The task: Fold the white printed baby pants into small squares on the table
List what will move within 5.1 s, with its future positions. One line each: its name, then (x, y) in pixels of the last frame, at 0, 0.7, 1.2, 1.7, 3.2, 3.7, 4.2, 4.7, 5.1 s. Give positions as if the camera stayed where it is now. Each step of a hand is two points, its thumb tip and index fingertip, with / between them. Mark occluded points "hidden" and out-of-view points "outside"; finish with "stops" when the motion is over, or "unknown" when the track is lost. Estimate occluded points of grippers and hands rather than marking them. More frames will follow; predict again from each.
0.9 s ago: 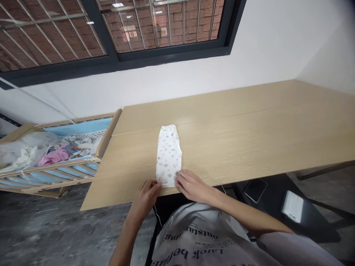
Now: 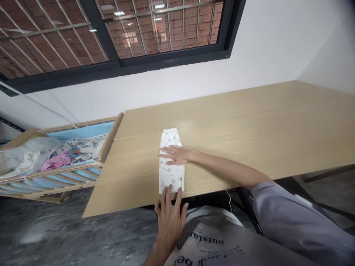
white printed baby pants: (171, 160) (171, 160) (177, 166) (178, 163) (173, 149) (173, 149) (173, 149) (174, 152) (177, 154)
left hand: (184, 204)/(182, 189) (173, 196)/(173, 187) (165, 204)/(177, 198) (168, 194)/(172, 189) (181, 173)/(174, 166) (181, 174)/(175, 165) (167, 166)/(170, 164) (166, 168)/(169, 169) (164, 155)/(167, 156)
right hand: (167, 164)/(159, 156) (168, 148)/(164, 144) (193, 198)/(183, 196) (195, 188)/(188, 186) (166, 165)/(159, 159) (167, 144)/(162, 138) (178, 155)/(175, 151) (187, 161)/(185, 162) (187, 147)/(186, 152)

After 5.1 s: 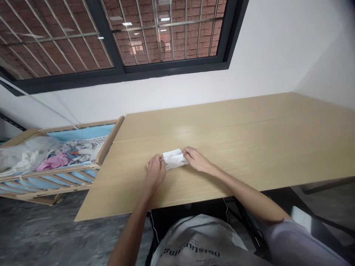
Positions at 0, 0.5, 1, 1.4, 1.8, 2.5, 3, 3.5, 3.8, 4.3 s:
white printed baby pants: (174, 159) (174, 157) (171, 155) (172, 156) (173, 157) (174, 153) (177, 157) (180, 163) stops
left hand: (161, 159)/(164, 161) (161, 154)/(162, 154) (178, 154)/(172, 144) (175, 160)/(167, 151) (175, 169)/(167, 154) (167, 156)/(168, 153) (171, 163)/(167, 158) (176, 169)/(171, 167) (177, 170)/(171, 167) (196, 188)/(191, 180)
right hand: (184, 152)/(183, 158) (179, 146)/(179, 145) (172, 160)/(169, 147) (176, 158)/(174, 148) (178, 163)/(176, 147) (182, 158)/(177, 152) (181, 147)/(178, 140) (181, 154)/(180, 147) (181, 154)/(181, 146) (175, 183)/(164, 174)

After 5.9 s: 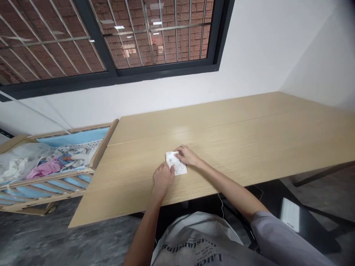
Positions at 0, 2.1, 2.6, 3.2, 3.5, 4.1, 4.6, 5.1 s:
white printed baby pants: (176, 163) (130, 244) (113, 247) (144, 209) (177, 177) (178, 166) (178, 161) (178, 161)
left hand: (173, 166)/(168, 168) (119, 243)/(118, 240) unknown
right hand: (176, 155)/(174, 153) (141, 235)/(136, 235) (141, 232)/(137, 231) (170, 178)/(167, 170) (190, 142)/(187, 142) (184, 136)/(184, 136) (184, 133)/(185, 131) (184, 133)/(186, 133)

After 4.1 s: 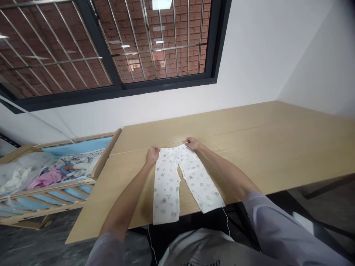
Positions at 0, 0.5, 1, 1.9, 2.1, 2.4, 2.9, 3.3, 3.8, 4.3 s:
white printed baby pants: (180, 176) (180, 171) (180, 171) (178, 170) (173, 173) (169, 175) stops
left hand: (161, 149)/(158, 148) (168, 146)/(166, 144) (225, 199)/(216, 190) (200, 185)/(201, 191) (184, 189)/(186, 197) (164, 197)/(168, 207) (157, 201)/(158, 210) (158, 204)/(158, 214) (169, 216)/(166, 203) (178, 220)/(174, 204)
right hand: (186, 144)/(185, 144) (186, 141)/(186, 140) (186, 142)/(187, 142) (181, 139)/(183, 136) (174, 139)/(175, 136) (163, 143)/(164, 141) (158, 149)/(158, 148) (159, 149)/(158, 149) (155, 174)/(153, 171) (162, 207)/(151, 195)

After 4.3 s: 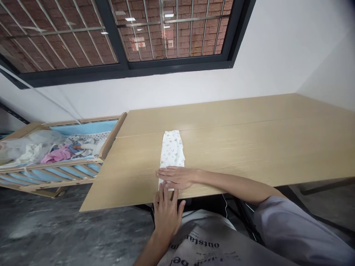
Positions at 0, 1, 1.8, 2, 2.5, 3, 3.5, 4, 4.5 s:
white printed baby pants: (172, 159) (172, 159) (172, 159) (176, 167) (178, 155) (174, 150) stops
left hand: (181, 201)/(177, 187) (179, 200)/(177, 184) (168, 199)/(173, 189) (164, 203)/(176, 199) (169, 158)/(168, 154) (166, 136)/(166, 135) (176, 158)/(171, 151) (181, 173)/(173, 165) (181, 174)/(174, 164)
right hand: (166, 188)/(156, 177) (168, 140)/(164, 134) (185, 201)/(178, 188) (193, 201)/(182, 197) (187, 156)/(184, 153) (178, 136)/(178, 136) (170, 141)/(168, 133) (166, 163)/(160, 155) (168, 143)/(165, 137)

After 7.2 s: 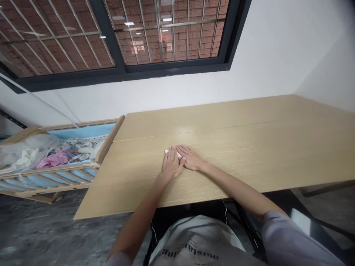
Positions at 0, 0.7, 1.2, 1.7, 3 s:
white printed baby pants: (175, 154) (176, 156) (176, 150) (179, 161) (179, 161)
left hand: (184, 158)/(176, 149) (171, 165)/(173, 162) (167, 154)/(167, 154) (172, 167)/(171, 165) (190, 181)/(184, 170)
right hand: (180, 159)/(176, 149) (184, 168)/(181, 151) (185, 147)/(183, 141) (177, 152)/(176, 146) (179, 166)/(170, 161)

